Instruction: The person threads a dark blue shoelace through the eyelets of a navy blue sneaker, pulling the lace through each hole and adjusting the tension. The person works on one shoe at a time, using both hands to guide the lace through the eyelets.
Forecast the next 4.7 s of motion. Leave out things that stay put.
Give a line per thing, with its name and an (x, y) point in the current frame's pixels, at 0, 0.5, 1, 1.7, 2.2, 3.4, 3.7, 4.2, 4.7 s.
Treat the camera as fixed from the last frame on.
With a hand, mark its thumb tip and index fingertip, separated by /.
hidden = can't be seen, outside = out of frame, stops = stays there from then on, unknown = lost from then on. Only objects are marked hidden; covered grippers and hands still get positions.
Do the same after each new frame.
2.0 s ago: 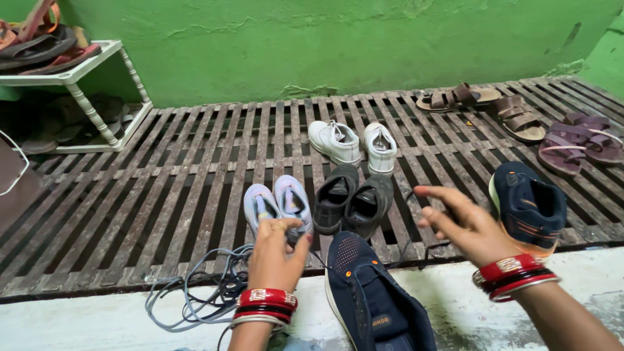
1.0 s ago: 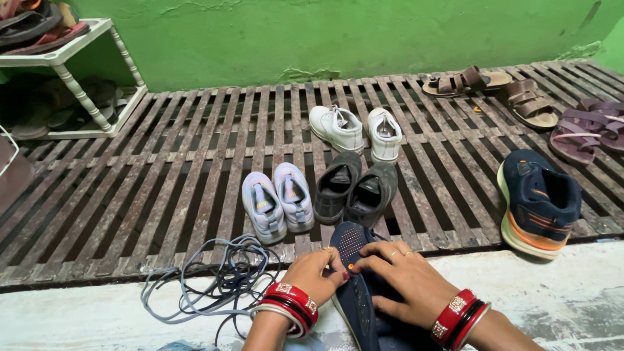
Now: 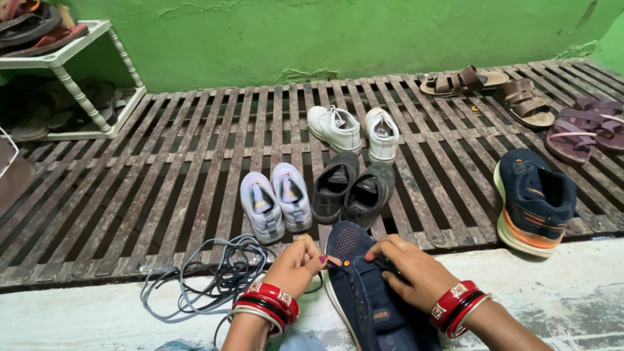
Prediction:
dark blue shoelace: (337, 267) (327, 258) (403, 245) (460, 239) (412, 211) (343, 284) (345, 281) (336, 264) (382, 266)
navy sneaker with orange dotted toe: (371, 292) (368, 292) (377, 293) (377, 293) (377, 293) (367, 299) (363, 304) (376, 303) (390, 314)
left hand: (323, 261)/(314, 266) (293, 229)/(289, 236) (278, 204)/(277, 191) (337, 141)/(359, 120) (317, 142)/(324, 133) (336, 285)/(333, 280) (343, 280)/(336, 282) (318, 255)/(315, 257) (303, 221)/(299, 213)
right hand: (385, 279)/(370, 257) (382, 279)/(371, 258) (424, 205)/(412, 192) (504, 125)/(466, 106) (439, 146)/(409, 130) (348, 309)/(349, 275) (347, 305)/(345, 272) (358, 295)/(352, 270) (400, 226)/(385, 215)

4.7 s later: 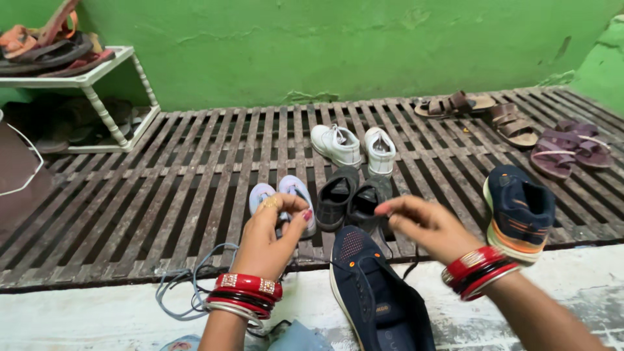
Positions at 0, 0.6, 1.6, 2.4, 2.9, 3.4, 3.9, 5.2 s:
dark blue shoelace: (375, 256) (439, 194) (447, 114) (398, 246) (386, 264) (393, 264) (414, 249) (348, 278)
left hand: (307, 216)/(305, 209) (373, 50)/(398, 41) outside (348, 191)/(346, 179) (365, 271)/(354, 256) (374, 282)/(363, 260) (364, 278)/(357, 260) (340, 276)/(335, 282)
right hand: (391, 223)/(378, 214) (465, 93)/(427, 93) (485, 40)/(445, 34) (413, 219)/(403, 215) (389, 264)/(392, 262) (404, 255)/(405, 258) (449, 220)/(447, 222) (365, 291)/(358, 288)

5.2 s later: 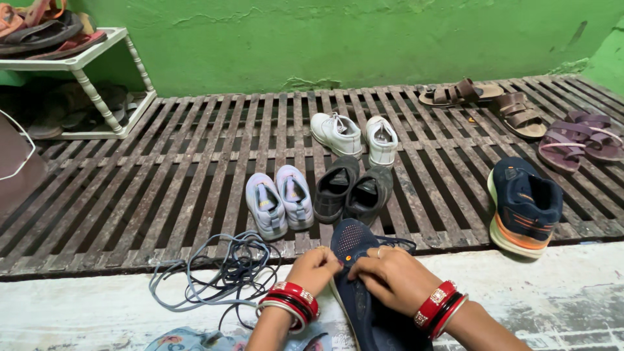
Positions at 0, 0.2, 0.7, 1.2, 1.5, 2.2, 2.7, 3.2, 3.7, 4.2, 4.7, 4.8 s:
dark blue shoelace: (347, 265) (338, 264) (385, 247) (471, 169) (503, 155) (431, 107) (449, 99) (438, 75) (452, 25) outside (451, 25) (447, 28)
navy sneaker with orange dotted toe: (371, 288) (374, 288) (393, 304) stops
left hand: (338, 263)/(333, 270) (318, 253)/(313, 264) (303, 209)/(302, 197) (374, 2)/outside outside outside outside outside outside outside outside outside
right hand: (365, 279)/(357, 276) (367, 277)/(359, 276) (429, 204)/(404, 192) (507, 13)/(472, 1) outside outside outside outside outside outside outside outside

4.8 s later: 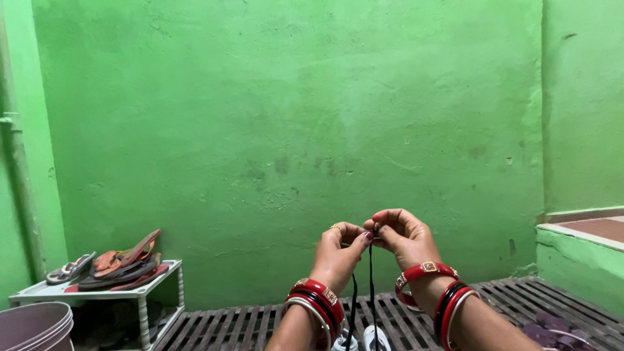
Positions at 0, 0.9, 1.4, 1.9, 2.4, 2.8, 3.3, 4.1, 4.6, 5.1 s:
dark blue shoelace: (371, 288) (376, 302) (383, 307) (396, 315) (405, 350) outside (413, 316) (411, 339) outside (401, 333)
left hand: (369, 234)/(365, 237) (369, 215)/(370, 224) (380, 196)/(382, 205) (357, 202)/(360, 205) (350, 274)/(350, 277) outside outside outside (321, 307)/(322, 309) (320, 217)/(321, 219)
right hand: (379, 224)/(377, 219) (376, 233)/(367, 225) (380, 226)/(367, 232) (396, 214)/(380, 222) (385, 243)/(376, 253) (394, 293)/(385, 306) (431, 224)/(416, 233) (441, 212)/(429, 222) (418, 229)/(406, 240) (403, 207)/(391, 220)

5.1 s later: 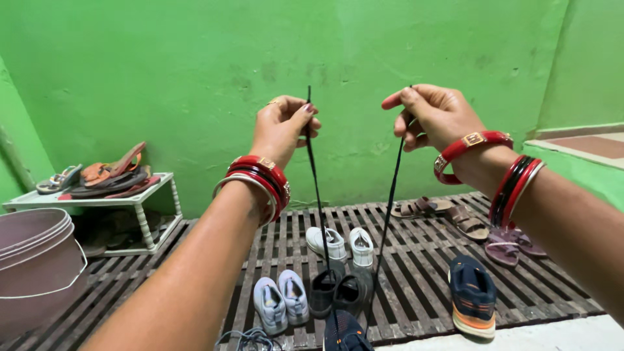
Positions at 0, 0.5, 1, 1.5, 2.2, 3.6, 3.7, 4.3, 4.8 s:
dark blue shoelace: (387, 219) (379, 195) (372, 195) (373, 200) (387, 301) (369, 322) (370, 324) (344, 325) (344, 326)
left hand: (309, 109)/(310, 112) (370, 108)/(368, 106) (375, 102)/(373, 102) (370, 102)/(368, 102) (289, 266)/(290, 266) (333, 318)/(335, 315) (330, 316)/(331, 311) (330, 326)/(324, 319) (332, 325)/(325, 318)
right hand: (403, 90)/(387, 107) (386, 97)/(378, 101) (386, 94)/(390, 96) (392, 93)/(391, 99) (396, 245)/(393, 250) (380, 306)/(373, 304) (372, 308)/(365, 306) (357, 327)/(348, 324) (356, 336)/(353, 330)

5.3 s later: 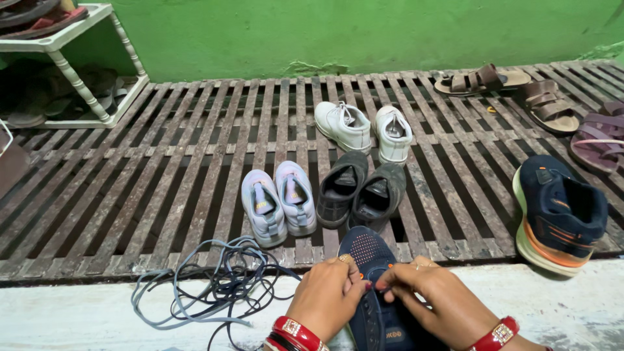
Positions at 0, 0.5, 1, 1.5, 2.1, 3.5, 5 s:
dark blue shoelace: (372, 284) (380, 292) (376, 284) (375, 278) (371, 283) (374, 293) (399, 270)
navy sneaker with orange dotted toe: (382, 297) (384, 306) (388, 311) (391, 304) (394, 302) stops
left hand: (363, 285)/(351, 286) (382, 298)/(348, 296) (382, 316)/(351, 296) (362, 301)/(354, 295) (362, 293)/(359, 288) (361, 292)/(359, 290) (357, 275)/(352, 283)
right hand: (396, 294)/(386, 288) (393, 299)/(389, 289) (396, 299)/(387, 286) (395, 289)/(395, 277) (386, 295)/(390, 287) (391, 299)/(390, 283) (426, 246)/(415, 239)

